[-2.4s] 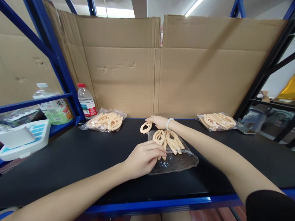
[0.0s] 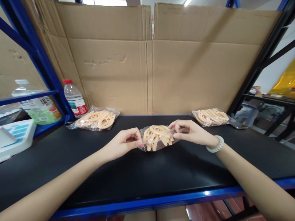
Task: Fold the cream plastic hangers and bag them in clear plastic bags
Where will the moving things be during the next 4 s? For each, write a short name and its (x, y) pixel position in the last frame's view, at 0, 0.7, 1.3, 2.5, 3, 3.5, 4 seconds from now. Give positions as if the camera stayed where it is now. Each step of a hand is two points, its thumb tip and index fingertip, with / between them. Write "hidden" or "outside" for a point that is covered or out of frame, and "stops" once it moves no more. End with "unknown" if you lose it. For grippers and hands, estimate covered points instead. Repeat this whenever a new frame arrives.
clear plastic bag of cream hangers: (157, 138) (155, 137) (156, 136) (219, 111) (209, 113) (213, 114) (213, 114)
left hand: (144, 143)/(140, 145) (138, 142)/(140, 144) (141, 150)/(141, 149) (200, 105)/(199, 106) (195, 114)/(193, 115) (149, 121)/(150, 120) (84, 118)/(77, 119)
right hand: (173, 136)/(181, 137) (170, 139)/(170, 134) (174, 148)/(172, 142) (223, 96)/(225, 97) (212, 102)/(218, 104) (192, 103)/(189, 101) (111, 117)/(113, 119)

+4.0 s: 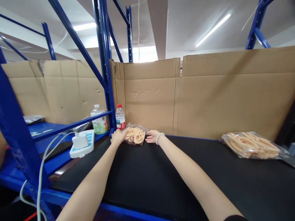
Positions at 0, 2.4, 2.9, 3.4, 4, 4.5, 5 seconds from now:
clear plastic bag of cream hangers: (136, 134) (146, 136) (175, 158) (180, 159) (178, 160) (178, 160) (179, 165)
left hand: (126, 130)/(121, 131) (138, 127)/(138, 128) (165, 150)/(166, 147) (186, 171)/(178, 151) (174, 161)/(179, 151) (176, 163)/(180, 152) (175, 166)/(182, 155)
right hand: (145, 132)/(145, 133) (147, 131)/(146, 132) (182, 154)/(183, 152) (197, 148)/(195, 139) (189, 161)/(180, 161) (183, 172)/(181, 177) (191, 151)/(183, 148)

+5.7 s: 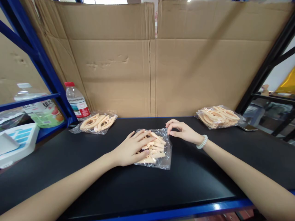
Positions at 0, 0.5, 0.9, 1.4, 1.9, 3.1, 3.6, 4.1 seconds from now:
left hand: (149, 151)/(156, 139) (149, 151)/(155, 138) (150, 151)/(155, 138) (149, 148)/(154, 137) (148, 148)/(153, 137) (141, 136)/(145, 131) (144, 137)/(148, 132) (144, 138)/(148, 134)
right hand: (169, 133)/(170, 136) (181, 130)/(175, 131) (172, 139)/(163, 145) (185, 136)/(178, 146) (169, 145)/(177, 147) (158, 158)/(148, 144) (158, 161)/(148, 146) (159, 162)/(145, 147)

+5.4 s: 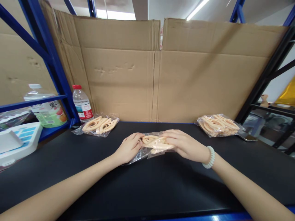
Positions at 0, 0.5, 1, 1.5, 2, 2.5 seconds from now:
clear plastic bag of cream hangers: (148, 147) (148, 144) (154, 151) (156, 158) (154, 155) (153, 151)
bunch of folded cream hangers: (162, 146) (165, 137) (177, 120) (172, 131) (174, 133) (174, 133)
left hand: (142, 141)/(145, 138) (140, 138)/(143, 134) (140, 141)/(145, 136) (145, 148)/(150, 141) (144, 144)/(148, 140) (141, 142)/(146, 139)
right hand: (172, 144)/(163, 146) (175, 135)/(167, 137) (183, 125)/(176, 121) (179, 135)/(172, 131) (182, 140)/(175, 146) (171, 147)/(156, 150)

